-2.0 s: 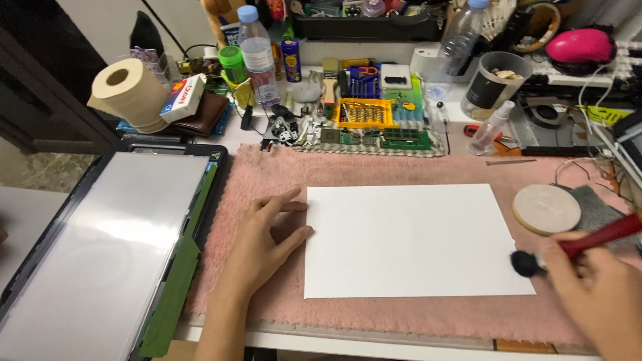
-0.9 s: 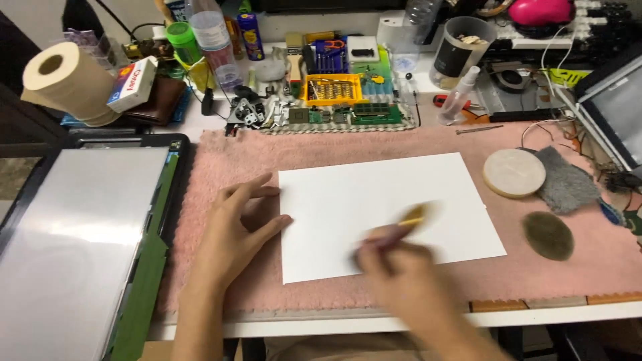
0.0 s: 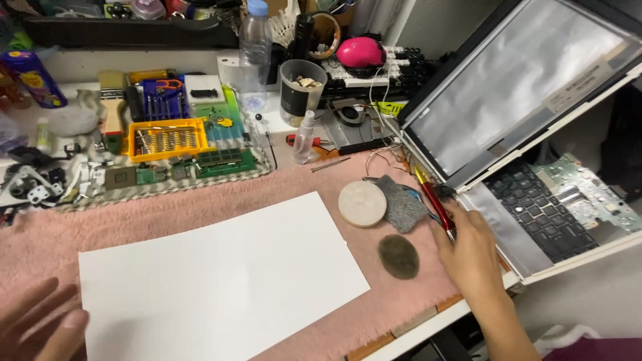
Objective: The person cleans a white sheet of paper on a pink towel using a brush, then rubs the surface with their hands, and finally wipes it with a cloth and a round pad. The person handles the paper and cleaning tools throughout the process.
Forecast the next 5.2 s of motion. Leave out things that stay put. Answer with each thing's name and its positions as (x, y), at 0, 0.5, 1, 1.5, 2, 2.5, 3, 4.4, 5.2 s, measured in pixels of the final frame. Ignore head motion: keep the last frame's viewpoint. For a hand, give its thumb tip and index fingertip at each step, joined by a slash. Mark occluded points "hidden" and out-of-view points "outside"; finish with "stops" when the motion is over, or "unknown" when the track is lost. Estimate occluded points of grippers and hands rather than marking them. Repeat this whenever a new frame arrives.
red-handled brush with black bristles: (437, 207) (430, 229) stops
dark olive round pad: (398, 257) (398, 257) (319, 269) (208, 285) (46, 310) (80, 295) (91, 308) outside (190, 358)
white sheet of paper: (219, 285) (230, 280) (221, 290) (233, 284) stops
left hand: (86, 313)/(63, 280) (98, 328)/(97, 309) (100, 323)/(76, 288) (114, 340)/(7, 258) (116, 338)/(38, 258) (117, 339)/(71, 258) (80, 322)/(94, 272) (113, 311)/(107, 283) (154, 293)/(147, 264)
right hand: (435, 224)/(446, 204) (409, 263)/(410, 234) unknown

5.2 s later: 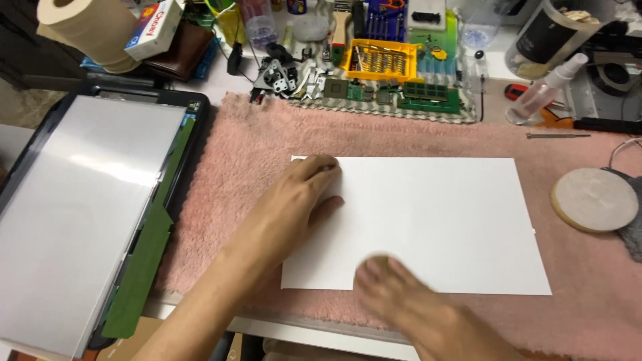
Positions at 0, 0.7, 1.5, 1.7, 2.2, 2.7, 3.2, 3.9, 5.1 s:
dark olive round pad: (376, 272) (410, 237) (452, 283) (491, 234) (496, 277) (502, 180) (584, 284) (297, 260) (305, 226)
left hand: (339, 201)/(338, 174) (369, 202)/(369, 177) (404, 207)/(400, 173) (403, 206)/(412, 171) (442, 221)/(433, 178) (441, 223)/(432, 177) (405, 191)/(404, 187) (305, 228)/(308, 190) (303, 288)/(298, 175)
right hand: (401, 316)/(360, 279) (449, 278)/(391, 243) (479, 341)/(434, 285) (537, 280)/(485, 239) (524, 327)/(476, 278) (531, 221)/(484, 172) (616, 288)/(575, 261) (312, 301)/(276, 290) (314, 268)/(288, 241)

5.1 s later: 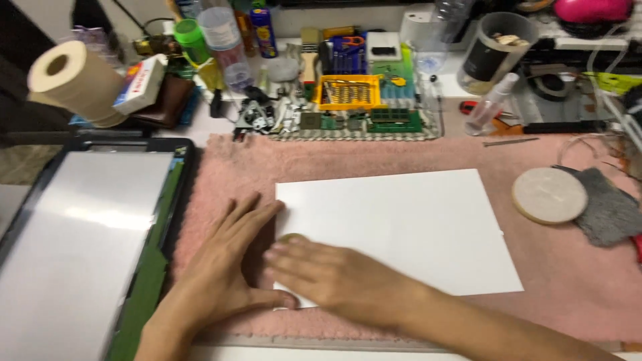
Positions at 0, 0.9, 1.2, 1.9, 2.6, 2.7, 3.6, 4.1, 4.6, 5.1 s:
dark olive round pad: (291, 251) (283, 219) (463, 204) (343, 196) (393, 168) (343, 161) (287, 202) (298, 215) (310, 228) (321, 241)
left hand: (295, 311)/(279, 204) (306, 286)/(279, 182) (309, 289)/(290, 202) (302, 286)/(289, 239) (288, 239)/(276, 233) (288, 242)/(273, 231) (291, 246)/(263, 167) (290, 232)/(287, 199) (288, 218)/(289, 200) (292, 217)/(293, 196)
right hand: (304, 290)/(276, 267) (299, 261)/(272, 235) (493, 237)/(436, 207) (370, 217)/(325, 202) (411, 162)/(399, 142) (353, 188)/(343, 146) (310, 216)/(275, 202) (310, 238)/(276, 228) (350, 273)/(299, 254) (376, 273)/(304, 248)

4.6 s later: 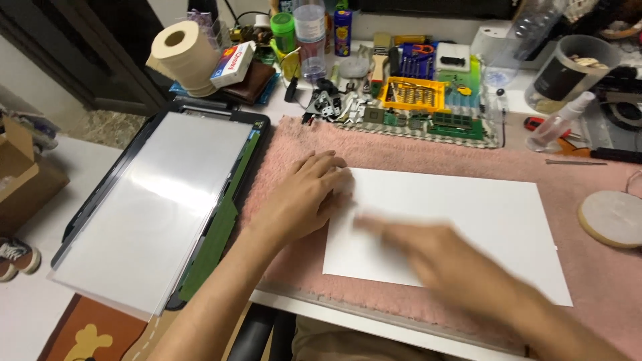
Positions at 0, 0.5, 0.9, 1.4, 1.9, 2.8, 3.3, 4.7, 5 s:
dark olive round pad: (364, 210) (373, 223) (424, 168) (407, 280) (441, 186) (486, 244) (519, 192) (427, 267) (572, 288)
left hand: (348, 196)/(349, 181) (349, 197)/(353, 179) (369, 201)/(386, 179) (382, 198)/(388, 179) (421, 210)/(422, 180) (449, 222)/(453, 192) (452, 224)/(462, 197) (334, 237)/(344, 209) (329, 237)/(339, 203)
right hand: (399, 254)/(355, 227) (421, 264)/(357, 226) (455, 200)/(413, 169) (449, 326)/(391, 283) (466, 219)/(425, 186) (516, 283)/(467, 242) (545, 222)/(504, 182) (445, 301)/(411, 287) (617, 328)/(552, 293)

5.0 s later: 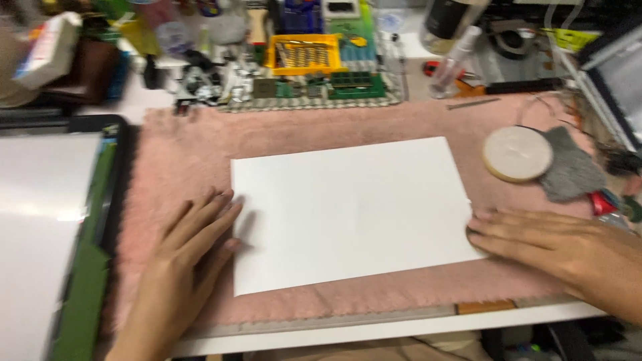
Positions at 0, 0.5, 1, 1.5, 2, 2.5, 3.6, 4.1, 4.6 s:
dark olive round pad: (483, 231) (288, 231) (326, 187) (440, 186) (265, 183) (430, 149) (546, 197) (548, 215) (548, 215)
left hand: (238, 247)/(239, 204) (242, 288)/(234, 217) (261, 277)/(230, 174) (273, 283)/(238, 168) (272, 283)/(224, 188) (245, 267)/(250, 221) (212, 213)/(222, 201) unknown
right hand: (522, 258)/(467, 241) (329, 260)/(275, 249) (378, 221)/(310, 203) (475, 219)/(414, 186) (301, 209)/(250, 188) (481, 174)/(420, 142) (571, 233)/(539, 206) (550, 256)/(545, 239) (637, 304)/(635, 297)

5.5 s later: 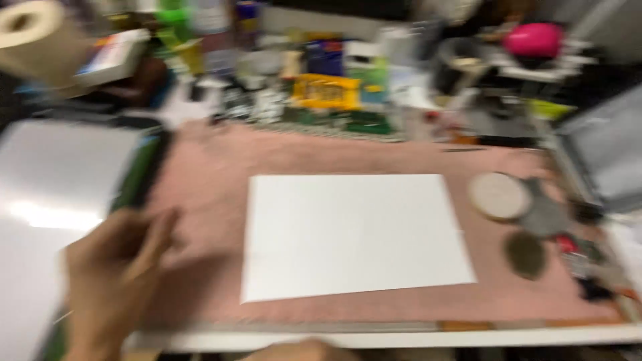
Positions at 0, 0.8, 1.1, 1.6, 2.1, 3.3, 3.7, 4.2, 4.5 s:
gray cloth: (544, 211) (542, 206) (567, 190) (570, 196) (371, 208) (445, 207) (336, 251) (319, 254) (316, 254)
left hand: (171, 215)/(172, 227) (258, 234)/(262, 225) (260, 235)/(265, 227) (260, 233)/(265, 221) (263, 238)/(265, 228) (301, 234)/(300, 220) (322, 233)/(330, 244) (313, 241)/(312, 253) (315, 243)/(304, 254)

